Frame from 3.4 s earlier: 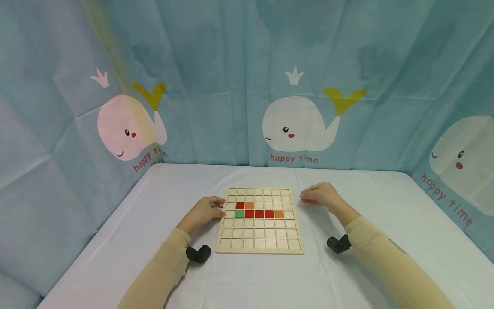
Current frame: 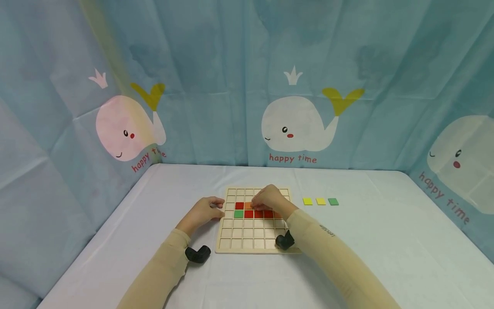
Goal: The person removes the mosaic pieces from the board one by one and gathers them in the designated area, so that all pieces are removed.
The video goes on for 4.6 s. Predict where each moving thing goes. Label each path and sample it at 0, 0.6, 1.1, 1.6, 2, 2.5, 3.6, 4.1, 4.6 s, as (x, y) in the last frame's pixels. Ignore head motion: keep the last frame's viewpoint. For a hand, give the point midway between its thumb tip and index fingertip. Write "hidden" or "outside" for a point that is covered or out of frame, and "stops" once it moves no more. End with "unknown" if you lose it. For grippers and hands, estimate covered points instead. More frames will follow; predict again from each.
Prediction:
orange square tile: (249, 205) (248, 205) (250, 204) (257, 202) (261, 198) (270, 198) (286, 198) (295, 198) (304, 198)
right hand: (246, 203) (245, 201) (246, 200) (253, 198) (259, 195) (268, 194) (284, 195) (294, 195) (302, 195)

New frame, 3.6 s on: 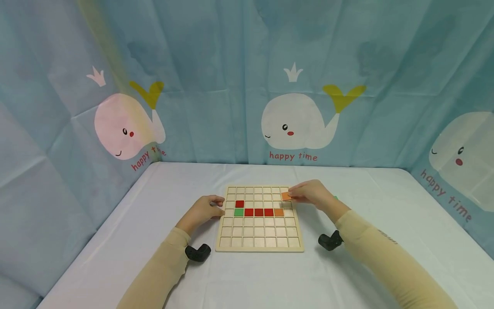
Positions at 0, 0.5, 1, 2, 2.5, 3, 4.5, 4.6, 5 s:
orange square tile: (286, 197) (296, 197) (305, 196) (323, 195) (333, 195) (342, 196) (347, 200) hidden hidden
right hand: (284, 193) (294, 193) (303, 193) (322, 192) (333, 192) (343, 194) (350, 196) unknown

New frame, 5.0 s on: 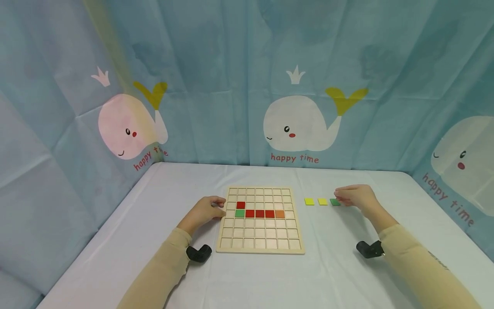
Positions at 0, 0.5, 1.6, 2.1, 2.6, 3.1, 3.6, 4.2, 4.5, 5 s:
right hand: (333, 193) (309, 196) (271, 198) (258, 200) (248, 202) (241, 201) (238, 202) stops

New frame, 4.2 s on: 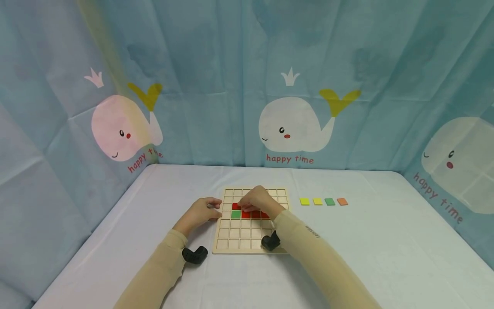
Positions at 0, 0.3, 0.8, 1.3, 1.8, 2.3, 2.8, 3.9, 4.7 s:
red square tile: (236, 206) (236, 206) (236, 206) (237, 205) (247, 203) (260, 202) (270, 204) (285, 207) (299, 207)
right hand: (233, 205) (233, 205) (232, 203) (233, 202) (244, 201) (257, 200) (269, 202) (283, 205) (297, 205)

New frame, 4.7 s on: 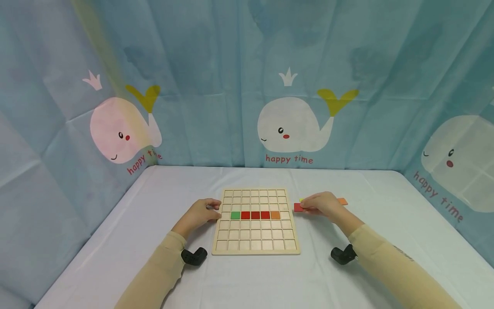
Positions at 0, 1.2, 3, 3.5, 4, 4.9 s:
red square tile: (299, 208) (321, 208) (358, 201) stops
right hand: (296, 205) (321, 206) (361, 199) unknown

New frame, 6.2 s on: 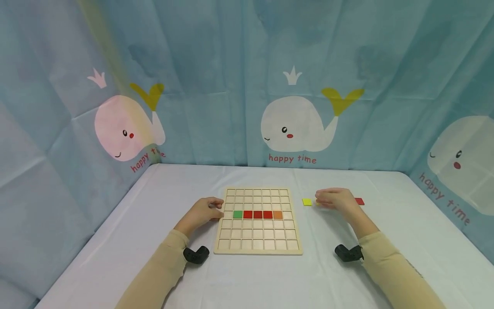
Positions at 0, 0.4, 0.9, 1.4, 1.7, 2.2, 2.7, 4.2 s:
right hand: (313, 194) (301, 194) (288, 200) (281, 205) (278, 210) (277, 214) stops

